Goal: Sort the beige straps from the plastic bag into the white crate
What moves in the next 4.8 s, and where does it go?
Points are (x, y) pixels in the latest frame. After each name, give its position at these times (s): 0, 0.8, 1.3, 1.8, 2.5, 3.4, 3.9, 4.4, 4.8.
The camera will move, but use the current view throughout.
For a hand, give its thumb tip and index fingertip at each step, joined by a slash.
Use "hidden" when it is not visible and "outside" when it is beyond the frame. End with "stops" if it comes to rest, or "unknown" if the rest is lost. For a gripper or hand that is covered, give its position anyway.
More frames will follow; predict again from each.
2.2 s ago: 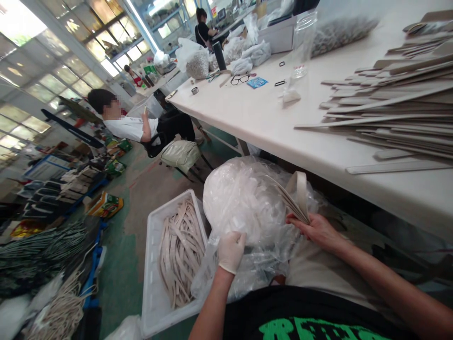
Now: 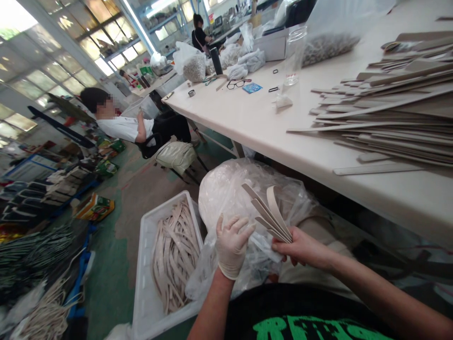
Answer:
bunch of beige straps: (275, 224) (272, 229) (276, 239) (271, 278) (267, 285) (306, 202) (265, 210) (284, 230) (278, 233)
beige strap: (274, 205) (276, 206) (274, 212) (271, 252) (261, 257) (273, 242) (285, 254) (276, 248) (273, 253)
clear plastic sleeve: (260, 242) (256, 231) (255, 241) (243, 224) (241, 224) (236, 227) (268, 248) (243, 231) (241, 231)
left hand: (248, 232)/(257, 226) (272, 239)/(278, 239) (250, 230)/(253, 235) (234, 217)/(242, 220) (235, 214)/(240, 218) (237, 229)/(241, 227) (282, 254)/(293, 258) (235, 224)/(242, 226) (242, 228)/(251, 231)
right hand: (271, 248)/(276, 251) (269, 241)/(281, 249) (272, 262)/(280, 266) (286, 300)/(293, 301) (281, 305)/(285, 305) (289, 215)/(285, 227) (258, 224)/(263, 233) (280, 256)/(292, 263) (275, 259)/(285, 274)

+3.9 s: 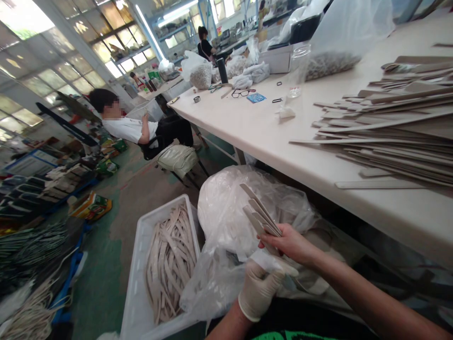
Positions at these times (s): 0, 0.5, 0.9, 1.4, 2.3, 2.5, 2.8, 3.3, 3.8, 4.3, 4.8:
bunch of beige straps: (265, 219) (283, 242) (277, 244) (275, 250) (289, 263) (280, 249) (280, 252) (260, 261) (266, 273) (259, 267) (257, 264)
beige strap: (285, 267) (275, 260) (272, 265) (270, 263) (263, 254) (263, 254) (262, 256) (228, 260) (233, 268) (239, 261) (243, 262)
clear plastic sleeve: (268, 260) (242, 240) (240, 240) (237, 234) (227, 240) (228, 235) (232, 236) (185, 243) (206, 257) (214, 251) (218, 255)
left hand: (282, 267)/(292, 271) (234, 232)/(241, 235) (241, 237)/(250, 241) (244, 242)/(253, 244) (246, 246)/(254, 246) (247, 245)/(255, 244) (253, 245)/(261, 242) (203, 248)/(212, 241) (220, 258)/(234, 257) (239, 259)/(248, 255) (244, 259)/(252, 254)
right hand: (257, 234)/(262, 243) (280, 269)/(291, 277) (274, 271)/(284, 289) (273, 273)/(291, 280) (278, 269)/(293, 281) (272, 262)/(287, 274) (272, 262)/(286, 274) (250, 269)/(263, 285) (256, 290)/(268, 295) (254, 282)/(263, 289) (253, 278)/(263, 291)

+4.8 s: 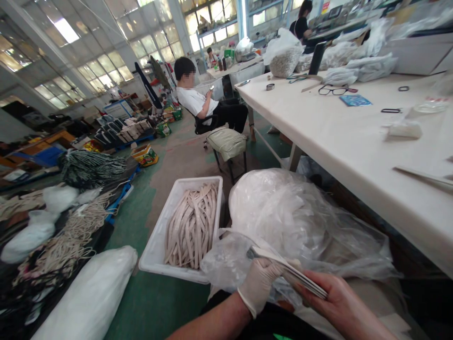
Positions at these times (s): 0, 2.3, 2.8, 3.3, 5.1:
bunch of beige straps: (299, 276) hidden (371, 247) (388, 239) hidden
beige strap: (282, 265) (303, 294) (302, 323) (303, 317) (150, 204)
clear plastic sleeve: (255, 245) (289, 281) (302, 323) (303, 317) (150, 204)
left hand: (286, 263)/(293, 263) (229, 216)/(235, 214) (297, 273)/(308, 275) (307, 295)/(315, 300) (143, 189)/(129, 169)

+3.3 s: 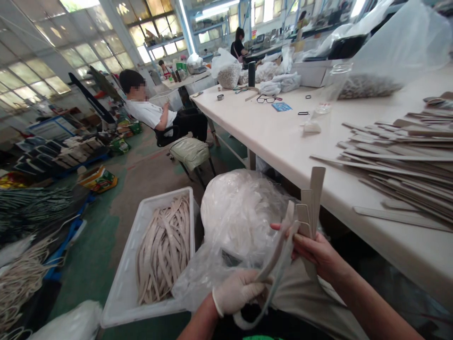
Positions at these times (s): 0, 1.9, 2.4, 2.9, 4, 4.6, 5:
bunch of beige straps: (309, 215) hidden hidden hidden (261, 244) (257, 233) (268, 221)
beige strap: (265, 307) (89, 244) hidden hidden hidden hidden hidden
clear plastic sleeve: (265, 307) (89, 244) hidden hidden hidden hidden hidden
clear plastic sleeve: hidden hidden hidden hidden (258, 276) (269, 282) (288, 289)
left hand: (267, 284)/(276, 285) (73, 229)/(49, 208) (149, 233)/(146, 220) (249, 249)/(247, 248) (263, 303)/(267, 309) (283, 326)/(278, 323) (268, 270)/(267, 260)

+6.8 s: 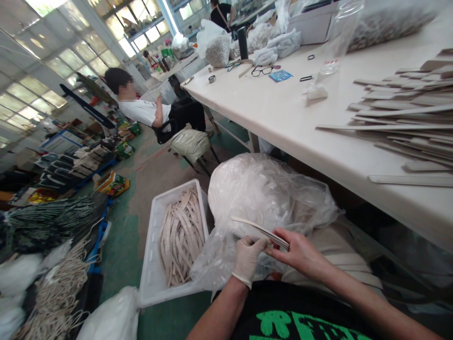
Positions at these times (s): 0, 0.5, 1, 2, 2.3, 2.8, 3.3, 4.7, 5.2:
bunch of beige straps: (273, 237) (275, 237) (273, 237) (277, 235) (278, 228) (277, 226) (279, 229) (273, 237) (272, 233)
clear plastic sleeve: (268, 249) (265, 246) (264, 245) (269, 243) (256, 235) (246, 227) (243, 224) (245, 227) (247, 229)
left hand: (268, 238)/(268, 240) (266, 236)/(267, 240) (266, 236)/(266, 240) (271, 237)/(277, 239) (261, 233)/(264, 236) (261, 234)/(265, 234) (260, 233)/(265, 234) (258, 232)/(260, 233) (265, 236)/(267, 235)
right hand: (266, 248)/(277, 249) (268, 247)/(274, 251) (268, 246)/(274, 251) (272, 239)/(275, 247) (272, 237)/(274, 245) (274, 234)/(274, 249) (271, 237)/(274, 246) (272, 245)/(264, 237) (271, 241)/(265, 233)

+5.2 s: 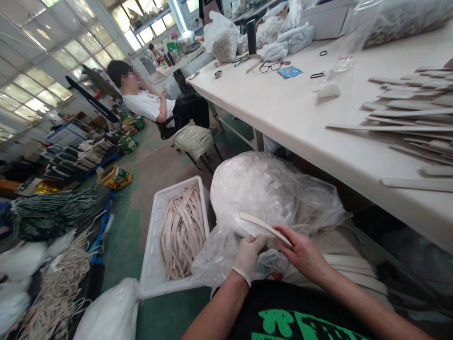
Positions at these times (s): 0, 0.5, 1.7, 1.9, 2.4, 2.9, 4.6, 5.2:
clear plastic sleeve: (251, 228) (249, 230) (244, 230) (242, 228) (242, 230) (237, 227) stops
left hand: (268, 235)/(271, 235) (268, 237)/(270, 238) (271, 237)/(273, 235) (272, 237)/(274, 235) (261, 232)/(268, 229) (250, 228)/(253, 228) (248, 231)/(255, 228) (248, 227)/(259, 228)
right hand: (274, 241)/(268, 233) (279, 241)/(271, 235) (285, 242)/(273, 233) (283, 241)/(271, 231) (280, 244)/(269, 234) stops

